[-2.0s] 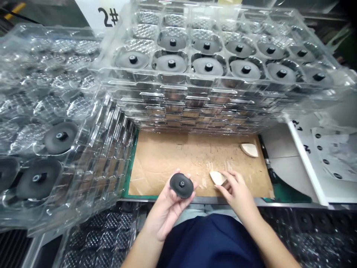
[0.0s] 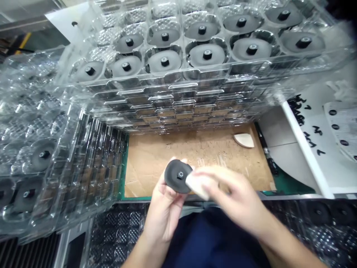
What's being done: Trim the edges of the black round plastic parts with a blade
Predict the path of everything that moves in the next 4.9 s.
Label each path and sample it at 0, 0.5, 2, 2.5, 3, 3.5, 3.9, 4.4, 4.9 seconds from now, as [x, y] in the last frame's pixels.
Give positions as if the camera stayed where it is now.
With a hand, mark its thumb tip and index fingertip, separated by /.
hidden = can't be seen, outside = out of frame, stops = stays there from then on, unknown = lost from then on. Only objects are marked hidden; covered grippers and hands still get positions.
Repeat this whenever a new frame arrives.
black round plastic part: [179, 176] [170, 165] [167, 189] [164, 200] [158, 191] [167, 195] [172, 203] [181, 222] [182, 230]
white wedge-shaped pad: [198, 185] [205, 169] [190, 179] [189, 190] [203, 200] [169, 222] [182, 221] [182, 207] [182, 193]
left hand: [174, 182]/[173, 161] [162, 168]/[169, 156] [167, 203]/[157, 174] [171, 220]/[150, 185] [146, 203]/[150, 175] [169, 207]/[170, 177] [173, 220]/[175, 185] [176, 233]/[185, 188] [173, 247]/[181, 195]
right hand: [204, 183]/[191, 178] [204, 173]/[203, 166] [188, 200]/[175, 192] [187, 215]/[174, 208] [203, 182]/[195, 189] [171, 214]/[155, 211] [171, 215]/[156, 221] [194, 215]/[178, 206] [187, 198]/[171, 192]

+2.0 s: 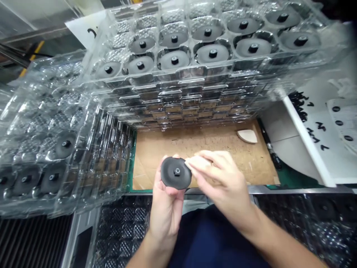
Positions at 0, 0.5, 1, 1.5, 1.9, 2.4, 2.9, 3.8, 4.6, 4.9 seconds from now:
black round plastic part: [176, 173] [174, 181] [168, 175] [175, 180] [181, 185] [190, 200] [190, 206] [192, 207] [201, 243] [192, 227]
white wedge-shaped pad: [197, 163] [197, 170] [208, 189] [180, 196] [190, 196] [191, 184] [191, 172] [189, 201] hidden hidden
left hand: [177, 182]/[166, 160] [181, 196]/[161, 170] [158, 183]/[160, 163] [178, 189]/[178, 166] [182, 198]/[182, 172] [186, 205]/[192, 174] [184, 215]/[189, 180] [190, 201]/[189, 174] [203, 219]/[204, 200] [187, 229]/[200, 203]
right hand: [196, 182]/[184, 175] [195, 193]/[183, 187] [208, 172]/[200, 181] [181, 191]/[167, 189] [180, 193]/[167, 198] [202, 189]/[188, 184] [195, 177]/[181, 172] [210, 200]/[195, 184] [201, 229]/[184, 230] [210, 186]/[202, 183]

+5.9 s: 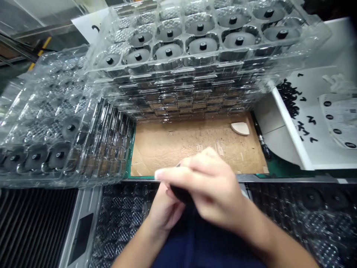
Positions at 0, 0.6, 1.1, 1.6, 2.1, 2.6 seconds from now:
black round plastic part: [182, 192] [181, 174] [170, 177] [171, 181] [179, 181] [180, 196]
white wedge-shaped pad: [195, 166] [200, 159] [162, 196] [180, 148] [213, 154] [156, 182]
left hand: [185, 182]/[190, 169] [171, 179]/[181, 160] [174, 185]/[178, 165] [160, 183]/[179, 166] [161, 185]/[187, 165] [163, 189]/[187, 176]
right hand: [188, 175]/[165, 175] [198, 162]/[189, 154] [173, 193]/[159, 189] [185, 155]/[174, 153] [207, 160]/[198, 152] [180, 176]/[160, 179]

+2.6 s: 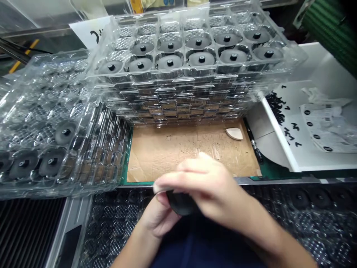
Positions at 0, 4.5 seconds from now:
black round plastic part: [183, 200] [148, 194]
white wedge-shaped pad: [161, 188] [176, 159]
left hand: [167, 194]/[188, 180] [159, 211]/[127, 163]
right hand: [185, 180]/[164, 184] [168, 202]/[164, 195]

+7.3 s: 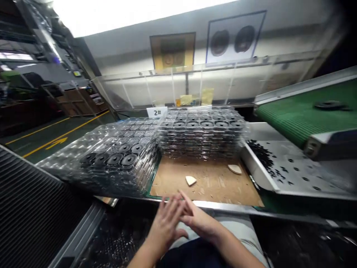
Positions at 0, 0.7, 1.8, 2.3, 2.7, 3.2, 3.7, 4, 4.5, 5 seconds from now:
white wedge-shaped pad: [191, 180] [191, 180] [191, 180] [191, 180] [191, 180] [191, 180] [191, 181] [188, 188] [181, 169] [197, 174]
black round plastic part: hidden hidden [254, 144] [259, 141] [279, 158] [214, 171] [174, 180] [167, 180] [180, 173] [195, 164]
left hand: [180, 220]/[180, 201] [205, 210]/[219, 195] unknown
right hand: [182, 204]/[179, 193] [203, 210]/[200, 197] [256, 146]/[257, 143] [255, 140]/[257, 138] [280, 159]/[276, 153] [223, 184]/[217, 165] [189, 180]/[189, 176] [186, 184]/[184, 184] [179, 167]/[174, 165] [200, 170]/[193, 165]

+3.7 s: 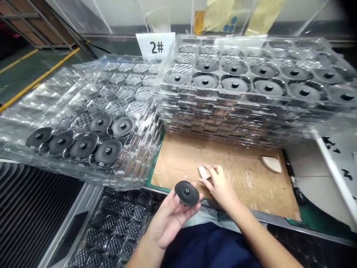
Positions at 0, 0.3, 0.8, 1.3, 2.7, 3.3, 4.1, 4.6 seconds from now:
white wedge-shaped pad: [204, 173] [200, 181] [205, 188] [241, 210] [239, 178] [237, 176] [237, 191] [231, 190]
black round plastic part: [187, 193] [175, 186] [204, 198] [244, 197] [228, 167] [226, 167] [225, 165] [229, 180]
left hand: [180, 196]/[186, 180] [166, 187]/[172, 174] [207, 195]/[205, 177] [252, 207]/[240, 178] [233, 169]/[221, 157] [230, 170]/[218, 157] [229, 168]/[217, 156] [238, 186]/[223, 165]
right hand: [204, 175]/[203, 167] [199, 181]/[195, 177] [207, 198]/[195, 191] [257, 214]/[245, 206] [246, 181]/[236, 170] [243, 181]/[233, 170] [243, 182]/[233, 181] [248, 195]/[237, 192]

